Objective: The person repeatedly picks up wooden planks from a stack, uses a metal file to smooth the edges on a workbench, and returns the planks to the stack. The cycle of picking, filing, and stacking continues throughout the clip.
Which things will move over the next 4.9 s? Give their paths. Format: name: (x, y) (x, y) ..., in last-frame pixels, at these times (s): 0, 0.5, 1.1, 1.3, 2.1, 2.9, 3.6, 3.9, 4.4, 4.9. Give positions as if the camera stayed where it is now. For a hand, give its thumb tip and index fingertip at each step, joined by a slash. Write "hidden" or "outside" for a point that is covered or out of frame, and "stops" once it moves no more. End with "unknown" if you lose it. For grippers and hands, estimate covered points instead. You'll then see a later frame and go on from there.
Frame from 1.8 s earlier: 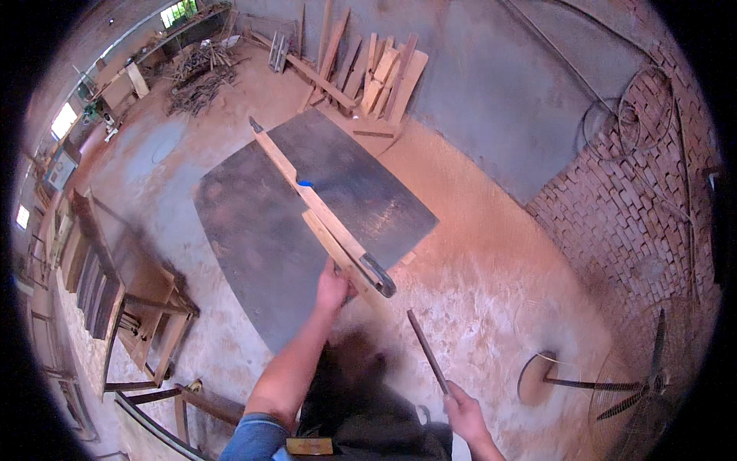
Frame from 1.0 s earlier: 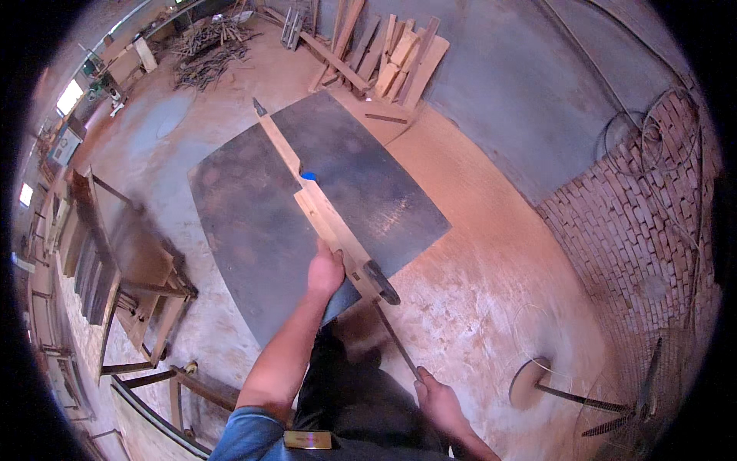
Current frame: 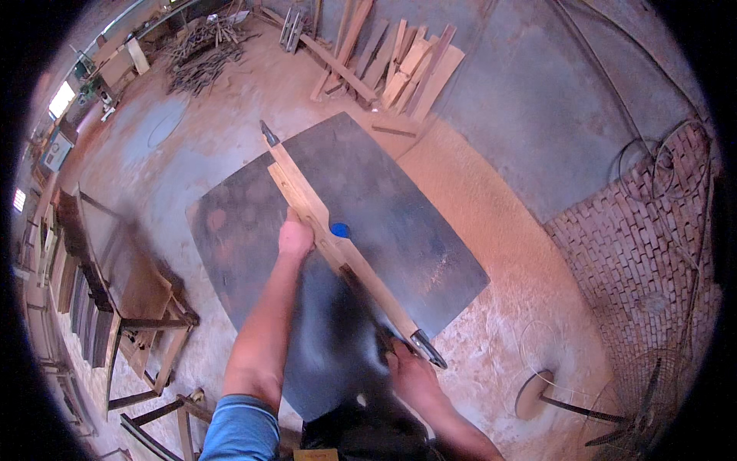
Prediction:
dark flat file-like stick: (368, 307) (327, 253) (343, 328) (325, 350) (206, 418) (178, 353) (187, 270) (193, 269) (181, 272) (189, 285)
light wooden plank with slots: (306, 218) (287, 178) (203, 320) (208, 407) outside hidden hidden hidden hidden hidden
light wooden plank with slots: hidden hidden hidden hidden hidden (41, 239) (41, 239) (42, 238) (40, 246) (54, 281)
left hand: (306, 218)/(299, 216) (298, 184)/(283, 183) (217, 334)/(216, 325) (220, 413)/(218, 407) outside outside (49, 267)/(54, 266) (49, 249)/(54, 249) (53, 263)/(55, 261) (70, 293)/(70, 285)
right hand: (388, 359)/(393, 342) (347, 296)/(351, 283) (383, 363)/(381, 350) (367, 373)/(364, 360) (222, 425)/(224, 409) (183, 354)/(189, 348) (201, 299)/(214, 293) (207, 308)/(218, 297) (189, 294)/(203, 291) (201, 302)/(211, 298)

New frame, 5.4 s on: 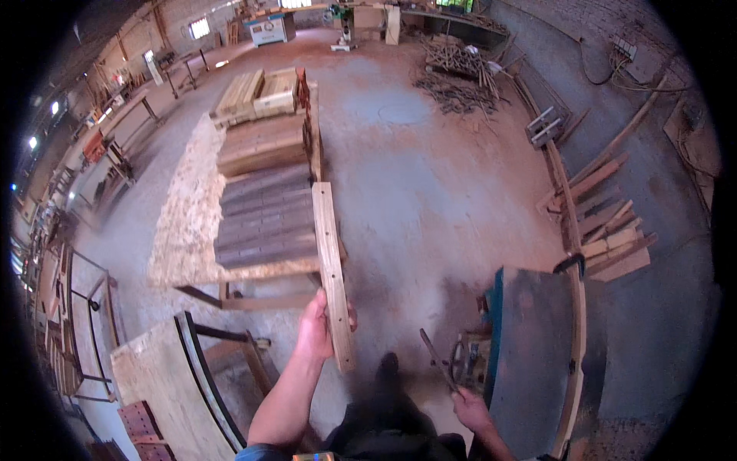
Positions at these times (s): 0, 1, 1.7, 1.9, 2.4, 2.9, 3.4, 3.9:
dark flat file-like stick: (439, 362) outside outside outside outside (551, 432) (553, 403) (547, 372)
light wooden plank with slots: (333, 277) (529, 440) (548, 421) (548, 418) (551, 392) (556, 360) (555, 328) (553, 295)
left hand: (318, 292)/(342, 287) (516, 442)/(518, 431) (540, 418)/(534, 410) (540, 415)/(535, 404) (543, 389)/(537, 380) (549, 355)/(542, 352) (550, 324)/(544, 320) (550, 307)/(540, 299)
right hand: (454, 396)/(456, 387) outside outside outside outside outside/(542, 457) (543, 438)/(546, 430) (545, 408)/(544, 401)

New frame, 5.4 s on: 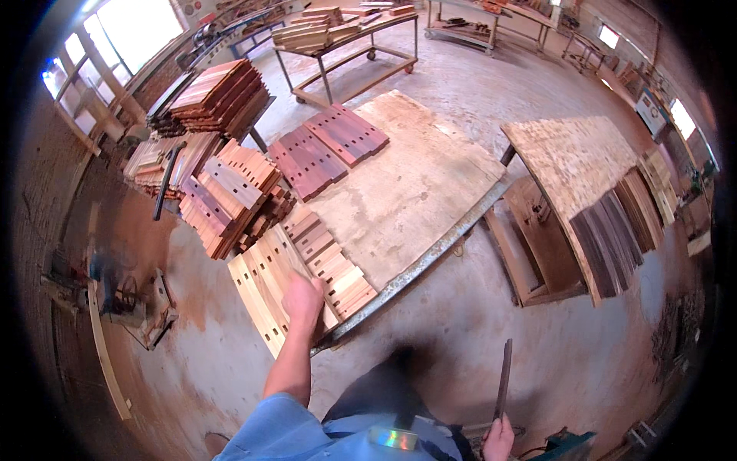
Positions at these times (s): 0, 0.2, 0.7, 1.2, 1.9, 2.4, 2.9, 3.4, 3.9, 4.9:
dark flat file-like stick: (503, 381) (504, 363) (525, 365) (567, 368) (554, 376) (571, 374) (553, 408) (479, 456) outside outside
light wooden plank with slots: hidden hidden (661, 176) (661, 176) (659, 180) (673, 200) (642, 285) (595, 364) outside outside
left hand: (314, 281)/(297, 279) (312, 280)/(293, 274) (329, 271)/(319, 264) (596, 212)/(591, 206) (653, 186)/(649, 192) (660, 222)/(659, 227) (636, 293)/(632, 293) (589, 358)/(590, 369) outside outside
right hand: (496, 421)/(499, 415) (504, 401)/(507, 397) (525, 383)/(522, 380) (558, 393)/(552, 395) (526, 399)/(522, 400) (562, 390)/(553, 394) (537, 431)/(531, 431) outside outside outside

